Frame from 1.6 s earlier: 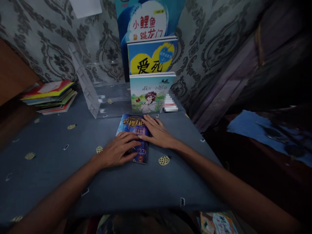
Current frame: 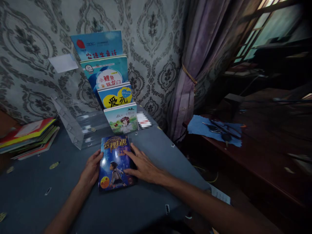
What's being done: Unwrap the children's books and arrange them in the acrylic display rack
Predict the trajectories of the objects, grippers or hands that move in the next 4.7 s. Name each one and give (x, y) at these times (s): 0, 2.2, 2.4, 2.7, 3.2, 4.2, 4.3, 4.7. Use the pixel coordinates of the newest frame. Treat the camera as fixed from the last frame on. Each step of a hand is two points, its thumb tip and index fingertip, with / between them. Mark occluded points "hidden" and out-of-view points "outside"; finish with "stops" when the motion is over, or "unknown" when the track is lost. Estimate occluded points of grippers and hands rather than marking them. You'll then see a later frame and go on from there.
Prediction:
dark blue book with gold title: (116, 161) (111, 163) (111, 162) (112, 162) (124, 159) (126, 139) (126, 136) (124, 117)
right hand: (123, 173)/(123, 150) (135, 159)/(128, 150) (135, 159)/(128, 149) (135, 158)/(128, 148) (135, 159)/(129, 149) (139, 140)/(132, 127) (139, 135)/(133, 125) (134, 119)/(132, 117)

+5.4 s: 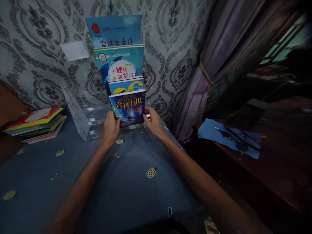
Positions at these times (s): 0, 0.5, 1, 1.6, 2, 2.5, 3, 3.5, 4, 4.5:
dark blue book with gold title: (129, 110) (130, 113) stops
left hand: (119, 117)/(118, 115) (121, 118)/(115, 106) (120, 117)/(115, 106) (119, 119)/(116, 109) (119, 120)/(116, 109) (118, 120)/(117, 109) (118, 120)/(117, 108) (118, 121)/(116, 109) (109, 121)/(114, 114) (113, 119)/(118, 110)
right hand: (143, 115)/(141, 109) (144, 117)/(142, 109) (143, 108)/(142, 100) (143, 115)/(141, 114) (142, 115)/(140, 113) (142, 117)/(141, 111) (143, 119)/(140, 113) (143, 120)/(142, 114) (143, 123)/(143, 116) (142, 118)/(143, 110)

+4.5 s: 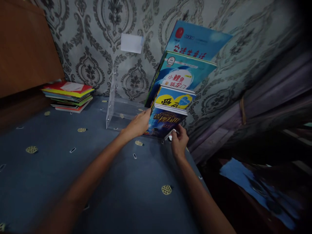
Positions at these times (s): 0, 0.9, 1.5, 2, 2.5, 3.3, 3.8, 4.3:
left hand: (147, 119)/(155, 113) (148, 122)/(156, 110) (149, 122)/(158, 111) (148, 122)/(157, 109) (150, 122)/(157, 106) (150, 121)/(152, 106) (157, 118)/(152, 105) (155, 118)/(154, 105)
right hand: (173, 130)/(175, 123) (172, 131)/(174, 123) (173, 126)/(180, 116) (173, 126)/(180, 116) (173, 126)/(179, 116) (188, 115)/(180, 111) (193, 110)/(181, 106) (191, 110)/(181, 107)

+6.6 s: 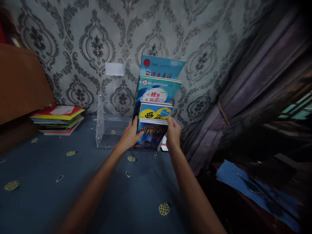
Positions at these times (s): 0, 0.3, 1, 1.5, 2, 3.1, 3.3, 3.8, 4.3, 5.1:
left hand: (142, 131)/(137, 116) (142, 132)/(137, 118) (142, 132)/(138, 119) (142, 132)/(137, 118) (142, 131)/(137, 119) (138, 133)/(137, 123) (137, 135)/(137, 125) (139, 137)/(139, 124) (139, 137)/(140, 123) (126, 155)/(130, 158)
right hand: (169, 116)/(162, 114) (168, 118)/(162, 122) (167, 119)/(164, 129) (165, 117)/(160, 123) (165, 118)/(160, 124) unknown

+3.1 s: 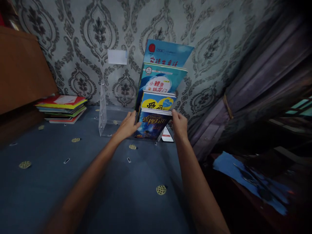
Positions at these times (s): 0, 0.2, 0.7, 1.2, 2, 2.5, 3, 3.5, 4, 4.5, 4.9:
left hand: (140, 123)/(139, 113) (140, 124)/(140, 114) (141, 126)/(141, 114) (141, 127)/(142, 113) (128, 143)/(132, 146) (130, 147)/(134, 151) (126, 145)/(129, 148) (71, 107)/(74, 106) (77, 103)/(72, 101) (72, 112)/(70, 105) (63, 111)/(68, 107)

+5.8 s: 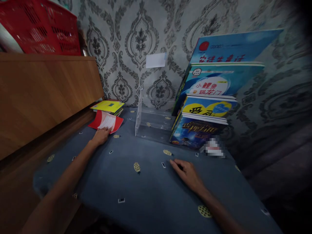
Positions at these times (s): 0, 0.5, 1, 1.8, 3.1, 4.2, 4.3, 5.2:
thin red book with white panel: (106, 122) (108, 132) (108, 134) (113, 143) (157, 170) (183, 183) (187, 184) (208, 195)
left hand: (107, 132)/(112, 128) (107, 144)/(112, 137) (105, 125)/(102, 123) (110, 134)/(106, 130) (140, 160)/(137, 151) (151, 153)/(152, 155) (155, 154)/(155, 156) (164, 158)/(166, 159)
right hand: (169, 160)/(178, 171) (169, 160)/(179, 172) (170, 160)/(178, 171) (171, 161)/(179, 171) (179, 158)/(177, 163) (178, 165)/(178, 167) (178, 167)/(177, 168) (171, 170)/(164, 165)

